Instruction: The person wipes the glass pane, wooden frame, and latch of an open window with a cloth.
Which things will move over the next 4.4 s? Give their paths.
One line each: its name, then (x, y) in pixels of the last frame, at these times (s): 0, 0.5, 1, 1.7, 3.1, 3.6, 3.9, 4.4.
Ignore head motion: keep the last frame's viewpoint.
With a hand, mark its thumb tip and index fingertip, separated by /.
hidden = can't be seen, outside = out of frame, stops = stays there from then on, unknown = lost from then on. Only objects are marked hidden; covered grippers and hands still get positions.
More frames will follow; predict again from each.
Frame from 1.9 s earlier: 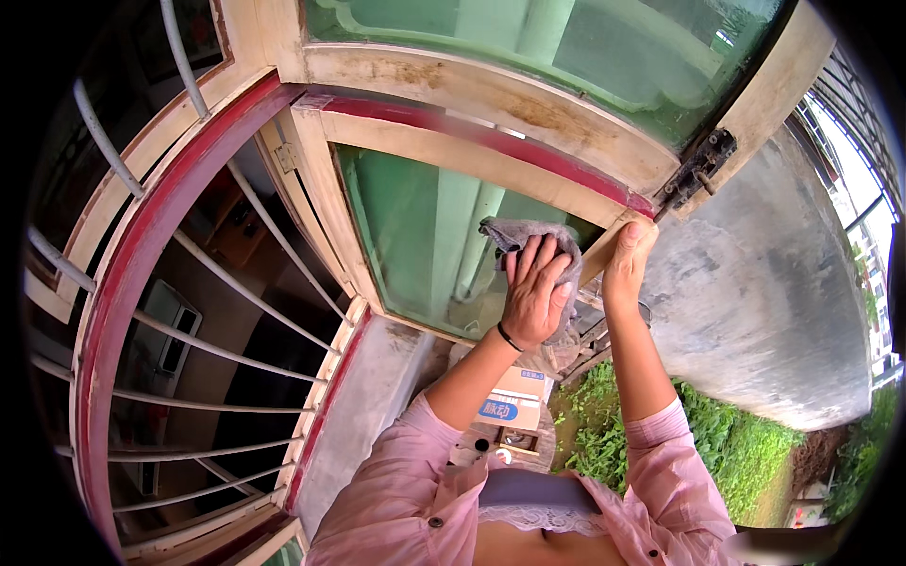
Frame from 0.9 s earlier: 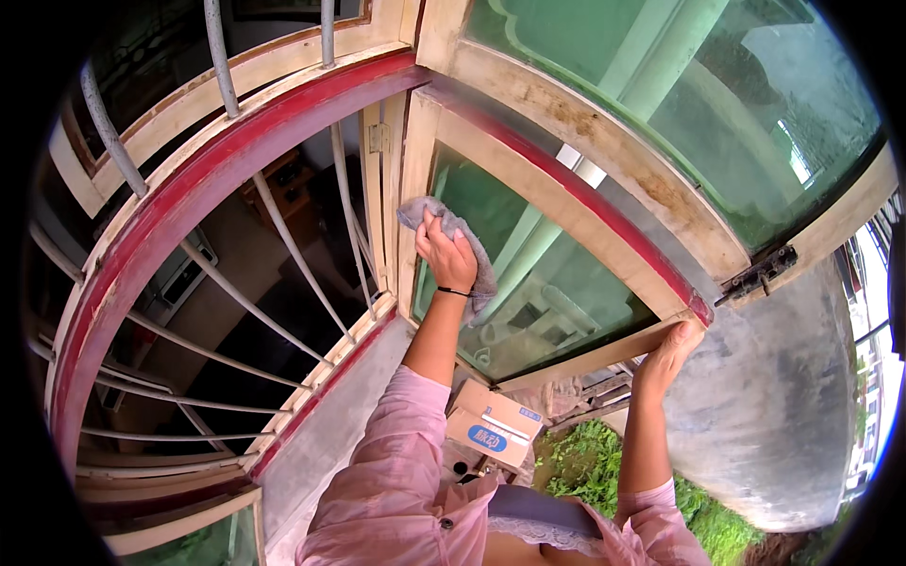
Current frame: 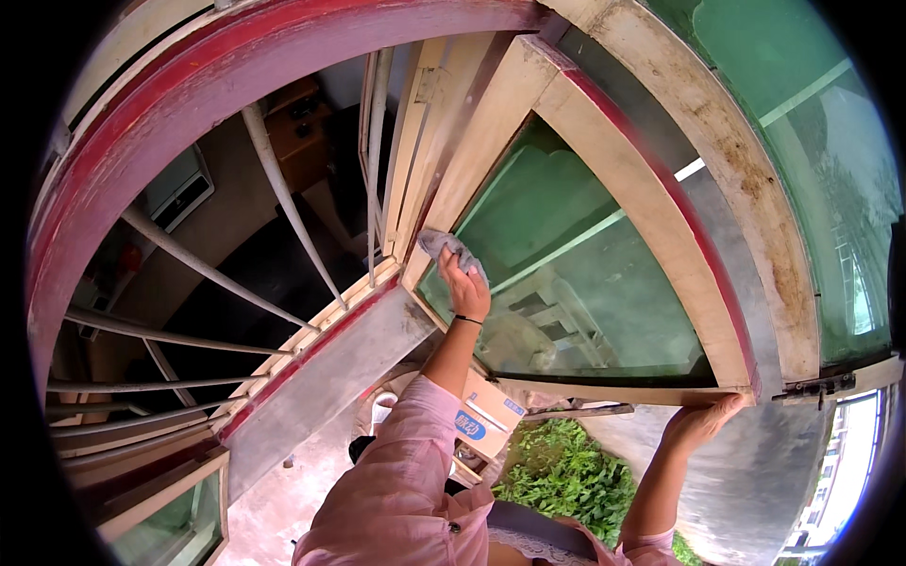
gray cleaning cloth: (450, 252) (450, 276) (424, 214) (467, 107) (437, 142) (487, 84) (424, 175) (479, 118)
left hand: (474, 265)/(456, 251) (461, 284)/(450, 273) (432, 225)/(420, 199) (461, 124)/(461, 101) (446, 152)/(435, 138) (492, 80)/(479, 62) (430, 179)/(420, 167) (476, 122)/(475, 99)
right hand: (742, 401)/(744, 379) (753, 401)/(754, 381) (751, 376)/(751, 355) (749, 381)/(750, 358) (750, 368)/(750, 351) (754, 366)/(752, 342) unknown

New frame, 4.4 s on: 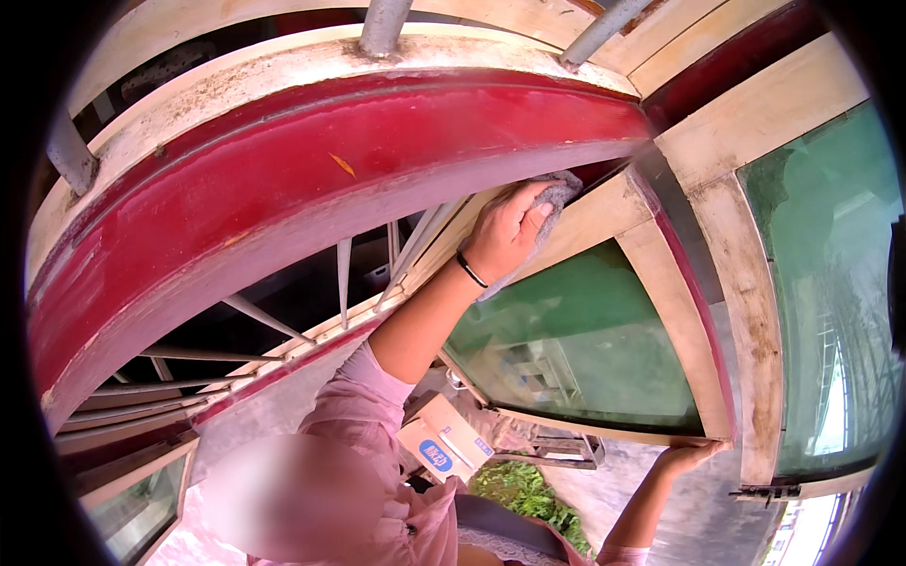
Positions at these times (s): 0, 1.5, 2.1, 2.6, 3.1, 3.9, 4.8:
gray cleaning cloth: (549, 202) (442, 272) (440, 273) (447, 261) (425, 285) (405, 296) (411, 297)
left hand: (546, 206)/(549, 183) (442, 263)/(443, 259) (433, 275)/(433, 263) (457, 271)/(456, 256) (424, 288)/(424, 282) (404, 295)/(404, 291) (414, 289)/(415, 289)
right hand: (727, 441)/(729, 424) (732, 444)/(733, 429) (730, 445)/(731, 432) (734, 440)/(735, 425) (748, 443)/(748, 431) (749, 441)/(745, 428) (748, 445)/(752, 431)

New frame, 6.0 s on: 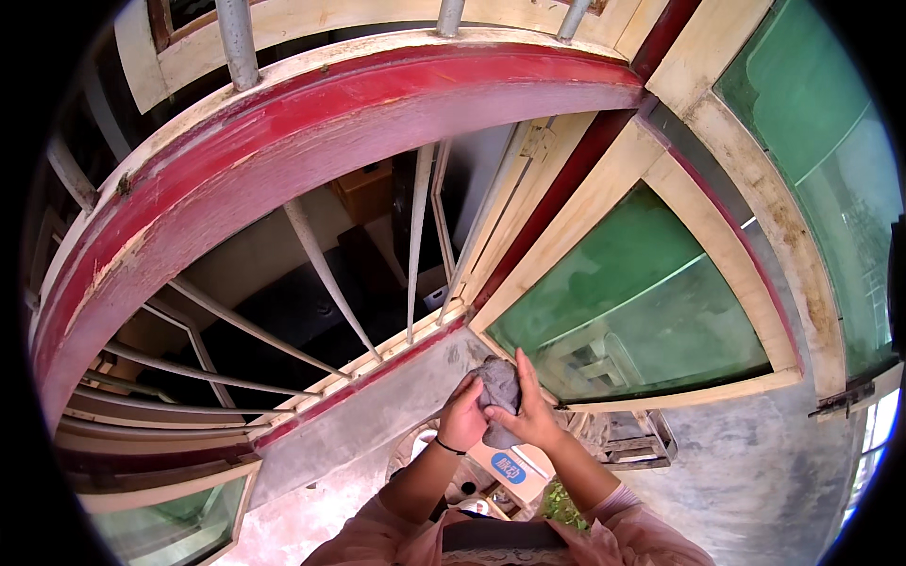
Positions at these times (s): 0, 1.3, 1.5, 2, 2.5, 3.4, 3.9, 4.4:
gray cleaning cloth: (498, 389) (551, 178) (517, 229) (461, 314) (480, 297) (454, 309) (456, 308) (467, 341)
left hand: (483, 381)/(498, 366) (549, 211)/(574, 181) (515, 261)/(533, 234) (465, 329)/(467, 311) (476, 305)/(485, 292) (461, 324)/(463, 308) (463, 321)/(447, 305) (466, 318)/(458, 319)
right hand: (488, 412)/(518, 351) (760, 379)/(768, 368) (762, 383)/(768, 375) (775, 376)/(773, 371) (777, 378)/(777, 369) (766, 368)/(776, 360) (762, 365)/(768, 353) (767, 365)/(766, 355)

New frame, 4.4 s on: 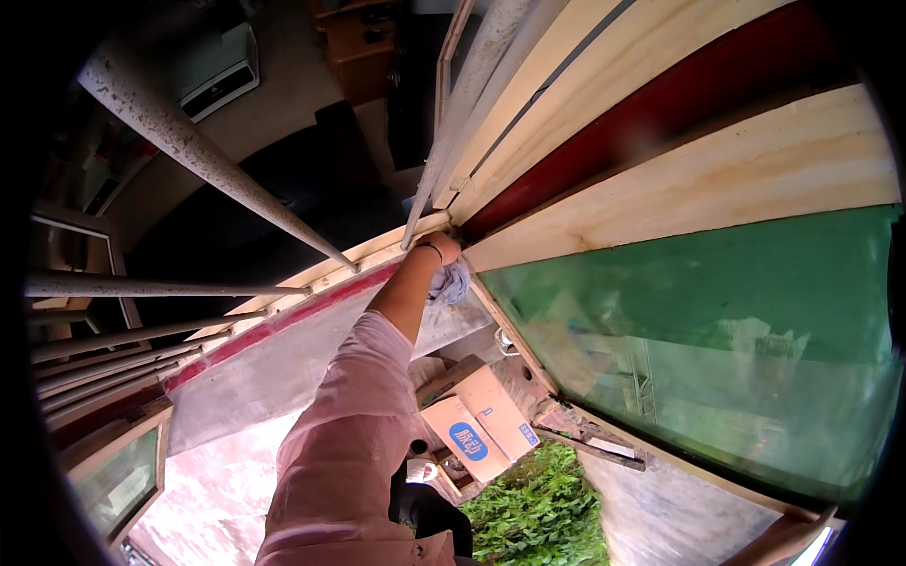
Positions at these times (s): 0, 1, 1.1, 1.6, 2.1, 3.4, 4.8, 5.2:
gray cleaning cloth: (449, 279) (446, 238) (446, 237) (440, 249) (447, 240) (341, 335) (350, 348) (345, 346)
left hand: (455, 246)/(444, 243) (443, 256)/(447, 234) (440, 258)/(448, 240) (439, 273)/(444, 253) (444, 264)/(453, 245) (346, 351)/(344, 326) (357, 336)/(356, 311) (352, 333)/(350, 306)
right hand: (835, 498)/(836, 478) (825, 516)/(829, 502) (825, 511)/(830, 497) (834, 497)/(839, 479) (829, 508)/(831, 498) (770, 495)/(779, 477) outside outside

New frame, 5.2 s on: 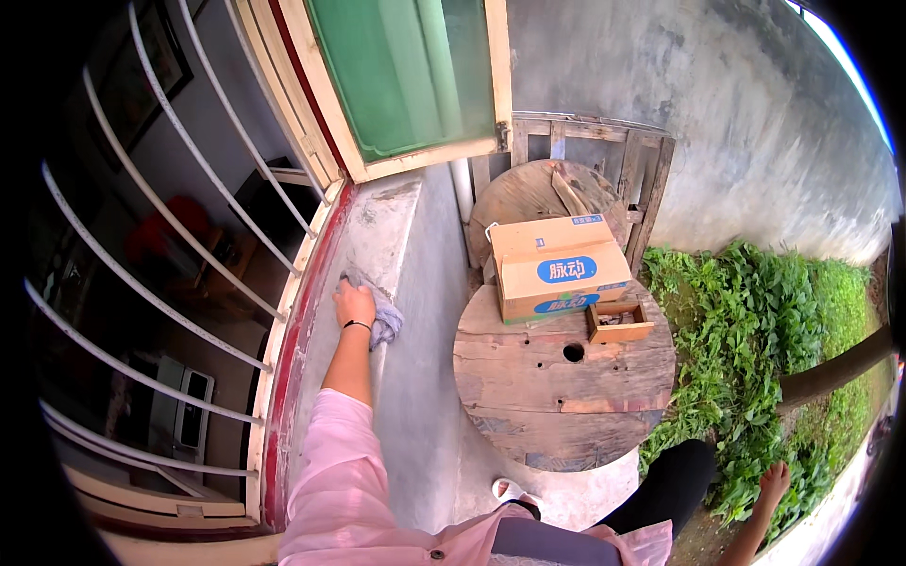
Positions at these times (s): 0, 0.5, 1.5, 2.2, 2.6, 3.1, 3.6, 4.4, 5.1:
gray cleaning cloth: (377, 314) (495, 322) (453, 273) (345, 186) (346, 182) (365, 203) (373, 205) (372, 204) (363, 206)
left hand: (360, 287)/(342, 279) (487, 313)/(463, 293) (393, 362)/(367, 344) (384, 381)/(358, 363) (384, 382)/(361, 364) (381, 383)/(359, 366) stops
right hand: (777, 464)/(775, 461) (588, 375)/(591, 353) (473, 236)/(441, 238) (341, 197)/(342, 174) (344, 193)/(345, 173) (344, 198)/(349, 179) (353, 199)/(350, 180) (354, 195)/(355, 190) (342, 187)/(341, 180)

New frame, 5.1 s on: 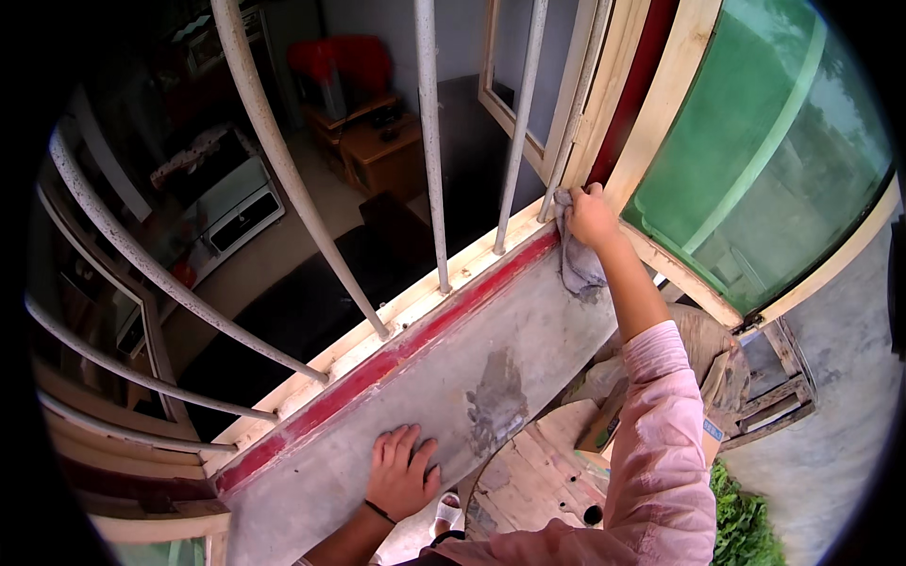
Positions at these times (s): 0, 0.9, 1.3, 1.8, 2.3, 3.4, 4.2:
gray cleaning cloth: (575, 252) (560, 237) (565, 244) (578, 255) (582, 261) (527, 295) (552, 330)
right hand: (572, 211)/(575, 199) (559, 210)/(567, 198) (559, 217)/(567, 201) (570, 213)/(572, 211) (572, 219)/(580, 200) (531, 284)/(523, 259) (563, 270)/(563, 248)

